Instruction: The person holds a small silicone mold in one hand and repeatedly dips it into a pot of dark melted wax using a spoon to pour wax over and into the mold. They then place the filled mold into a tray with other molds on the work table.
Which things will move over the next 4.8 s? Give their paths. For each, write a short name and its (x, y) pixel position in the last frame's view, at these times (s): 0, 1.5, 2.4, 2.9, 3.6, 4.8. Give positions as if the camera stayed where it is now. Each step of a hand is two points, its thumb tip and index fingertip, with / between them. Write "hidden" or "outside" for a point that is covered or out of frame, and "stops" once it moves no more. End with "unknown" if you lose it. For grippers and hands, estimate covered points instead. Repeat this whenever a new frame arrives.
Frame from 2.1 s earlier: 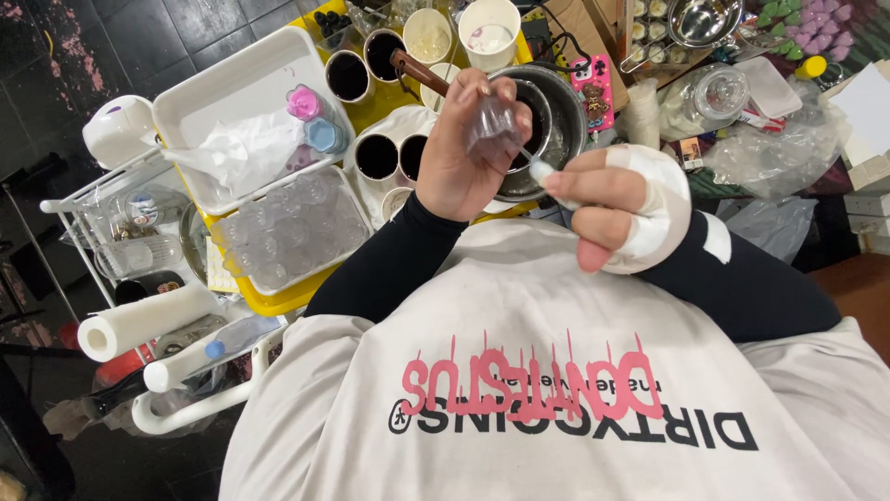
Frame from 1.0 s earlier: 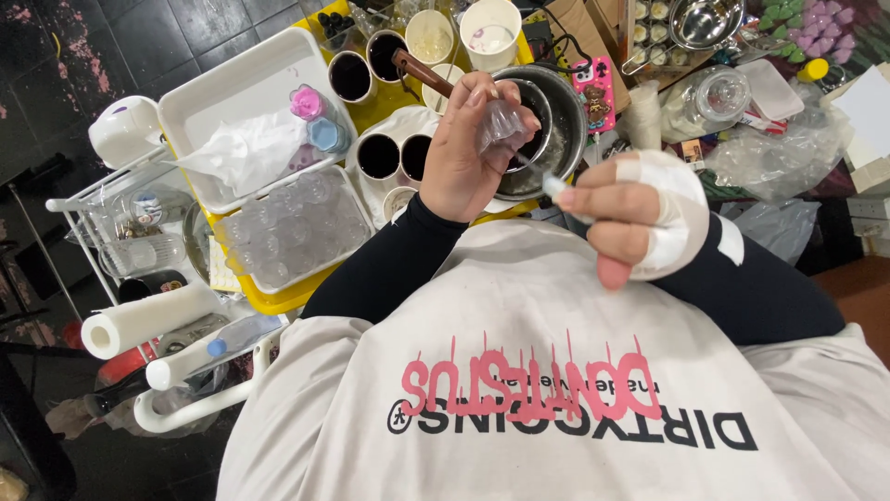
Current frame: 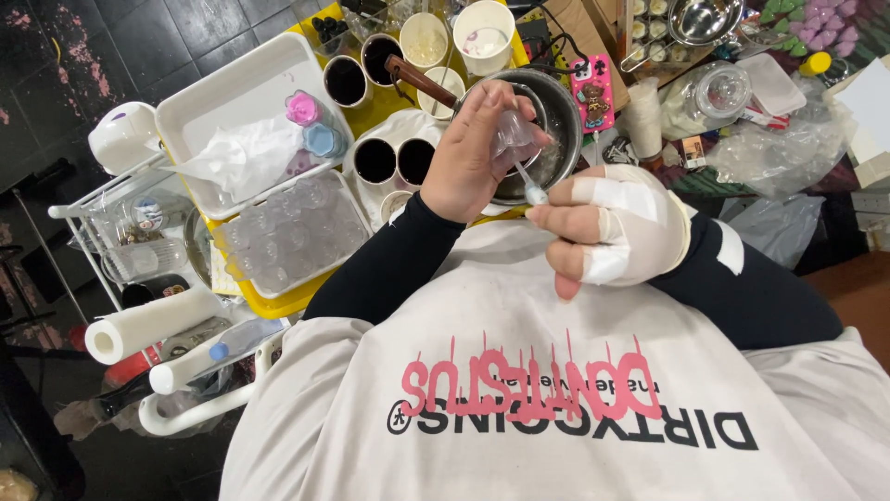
small translucent silicone mold: (515, 139) (509, 120) (492, 104) (455, 118) (444, 132) (465, 132)
white-handled metal spoon: (535, 193) (542, 174) (563, 174) (549, 147) (576, 144) (601, 158)
left hand: (490, 95)/(507, 107) (514, 97)/(511, 96) (475, 62)/(492, 71) (418, 68)/(442, 80) (414, 92)/(431, 95) (436, 92)/(452, 93)
right hand: (540, 288)/(563, 245) (558, 244)/(572, 212) (578, 233)/(599, 206) (558, 149)/(564, 151) (655, 126)/(627, 143) (705, 206)/(670, 163)

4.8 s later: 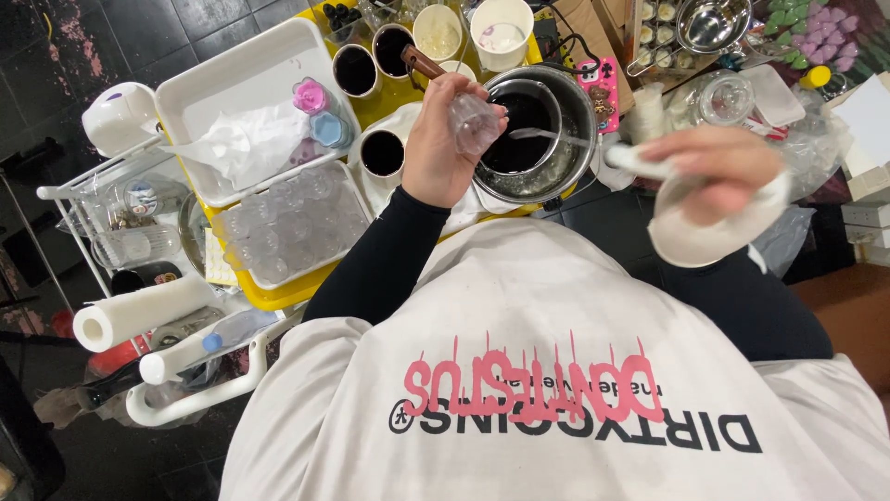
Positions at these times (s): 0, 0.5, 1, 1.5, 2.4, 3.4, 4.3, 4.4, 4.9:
small translucent silicone mold: (474, 124) (487, 121) (510, 115) (515, 113) (511, 108) (516, 112) stops
white-handled metal spoon: (616, 154) (546, 180) (535, 162) (551, 182) (577, 159) (555, 162) (561, 186) (569, 188) (595, 133)
left hand: (447, 82)/(463, 83) (457, 73)/(477, 79) (484, 65)/(500, 69) (503, 73)/(512, 76) (485, 59)/(506, 72) (487, 62)/(512, 77) (485, 62)/(514, 77) (486, 65)/(517, 80) (481, 73)/(513, 111)
right hand: (720, 206)/(686, 163) (572, 267)/(581, 224) (539, 250)/(560, 216) (557, 264)/(580, 233) (624, 229)/(617, 197) (575, 241)/(587, 206) (575, 271)/(597, 231) (590, 272)/(606, 232) (700, 129)/(657, 136)

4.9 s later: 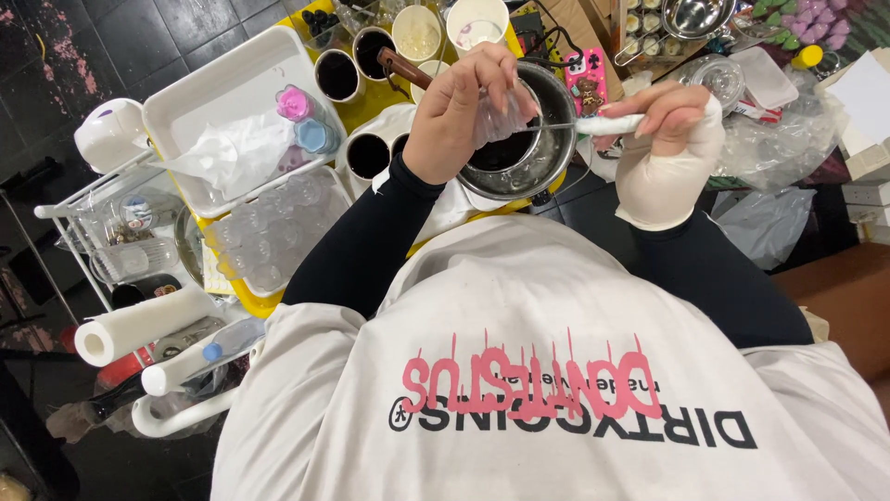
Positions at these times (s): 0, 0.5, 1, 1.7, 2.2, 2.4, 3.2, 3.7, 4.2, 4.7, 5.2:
small translucent silicone mold: (501, 114) (493, 102) (511, 112) (507, 116) (496, 118) (498, 116) (495, 120) (496, 125) (499, 128) (489, 128) (489, 130)
white-handled metal spoon: (584, 125) (600, 137) (545, 160) (546, 142) (532, 172) (528, 165) (534, 153) (525, 176) (545, 176) (543, 162) (535, 160)
left hand: (464, 70)/(499, 107) (452, 55)/(491, 84) (506, 82)/(511, 70) (496, 76)/(519, 61) (490, 73)/(503, 56) (488, 71)/(500, 57) (481, 72)/(494, 68) (486, 81)/(494, 81) (488, 84)/(493, 83) (477, 89)/(483, 81) (480, 96)/(484, 86)
right hand: (689, 116)/(646, 125) (717, 135)/(668, 140) (563, 244)/(581, 205) (551, 234)/(577, 193) (538, 259)/(563, 224) (536, 251)/(552, 217) (537, 247)/(562, 207) (533, 262)/(550, 225) (558, 260)/(578, 220) (558, 244)/(572, 205) (552, 235)/(567, 202)

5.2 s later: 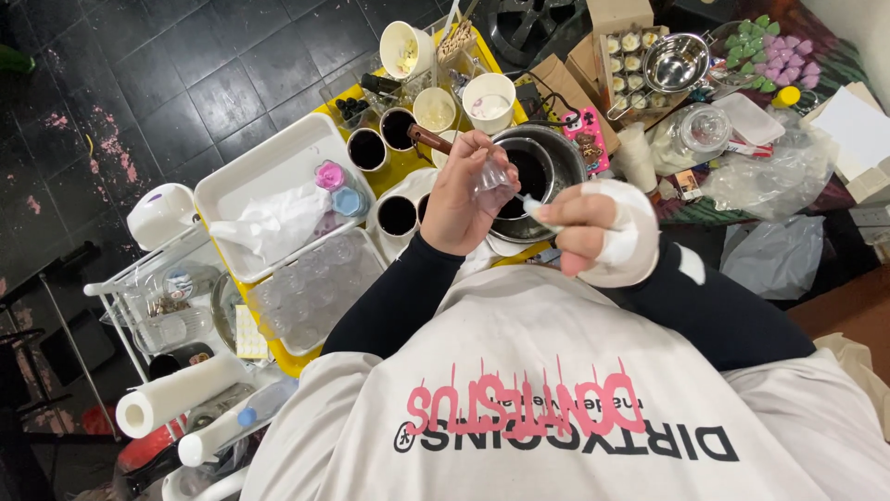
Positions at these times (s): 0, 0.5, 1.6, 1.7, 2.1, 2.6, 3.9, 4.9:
small translucent silicone mold: (491, 181) (485, 176) (494, 173) (497, 172) (494, 170) (494, 178) (510, 175) (505, 171)
white-handled metal spoon: (531, 205) (533, 213) (556, 229) (540, 220) (545, 220) (549, 237) (532, 226) (564, 235)
left hand: (482, 153)/(485, 145) (472, 159)/(474, 146) (478, 149)/(481, 139) (484, 148)/(487, 137) (482, 144)/(485, 136) (481, 146)/(484, 138) (507, 147)/(508, 136) (492, 135)/(504, 134)
right hand: (550, 269)/(562, 240) (556, 285)/(565, 252) (588, 318)/(593, 269) (556, 302)/(576, 264) (572, 302)/(582, 262) (580, 319)/(587, 273) (552, 294)/(560, 268) (581, 320)/(598, 275)

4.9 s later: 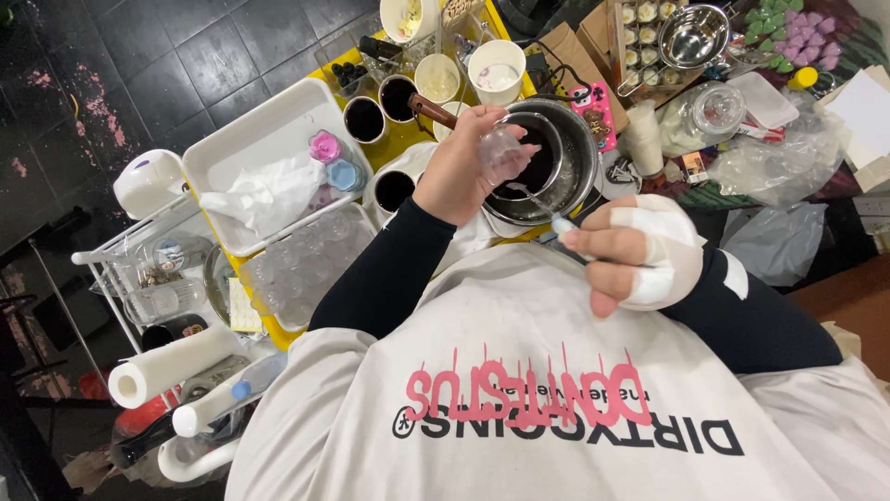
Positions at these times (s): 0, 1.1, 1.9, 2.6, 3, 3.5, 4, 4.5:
small translucent silicone mold: (502, 153) (476, 158) (459, 249) (324, 287) hidden hidden hidden hidden
white-handled metal spoon: (562, 225) (606, 193) (584, 189) (525, 214) (505, 202) (495, 199) (495, 206) (501, 208)
crumpled white paper towel: (266, 191) (266, 191) (266, 191) (266, 191) (266, 191) (266, 191) (243, 212) (121, 247)
left hand: (488, 115)/(501, 114) (445, 148)/(468, 122) (487, 265)/(465, 227) (351, 280)/(308, 274) (339, 271)/(303, 264) (336, 261)/(294, 253) (268, 201)/(264, 194) (217, 212)/(213, 219)
right hand: (576, 314)/(596, 268) (646, 238)/(643, 214) (601, 190)/(602, 190) (536, 218)/(542, 216) (508, 200)/(514, 200) (510, 199)/(509, 200) (506, 210)/(504, 210) (511, 212)/(510, 212)

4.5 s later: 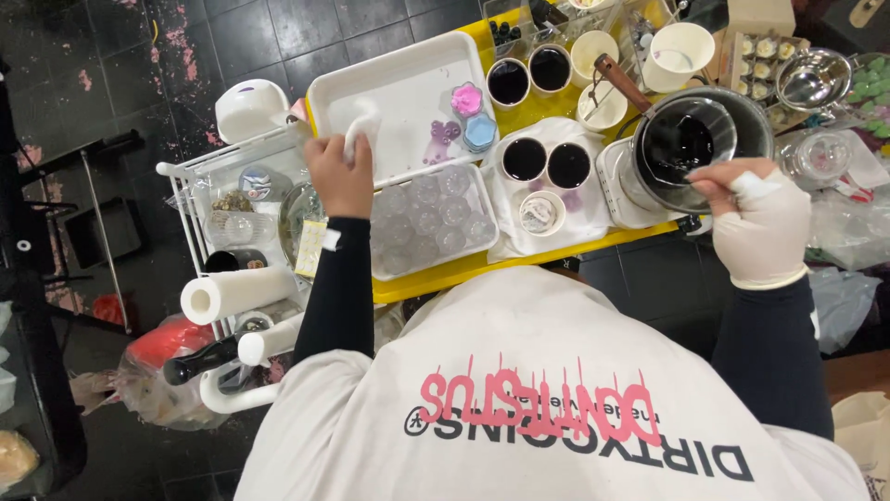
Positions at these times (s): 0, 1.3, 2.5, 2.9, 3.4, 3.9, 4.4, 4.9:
white-handled metal spoon: (690, 178) (780, 165) (684, 202) (684, 187) (694, 216) (768, 170) (787, 173) (715, 212)
crumpled white paper towel: (356, 128) (421, 208) (425, 213) (440, 216) (441, 217) stops
left hand: (362, 136)/(351, 144) (432, 190)/(436, 194) (437, 197)/(439, 202) (439, 197)/(441, 200) (436, 195)/(439, 201) (439, 196)/(443, 200) (439, 200)/(443, 204) (436, 203)/(440, 206)
right hand: (701, 184)/(701, 183) (867, 153)/(883, 125) (685, 245)/(658, 226) (685, 232)/(665, 217) (699, 270)/(676, 249) (835, 174)/(851, 150) (851, 167)/(860, 136) (718, 230)/(711, 229)

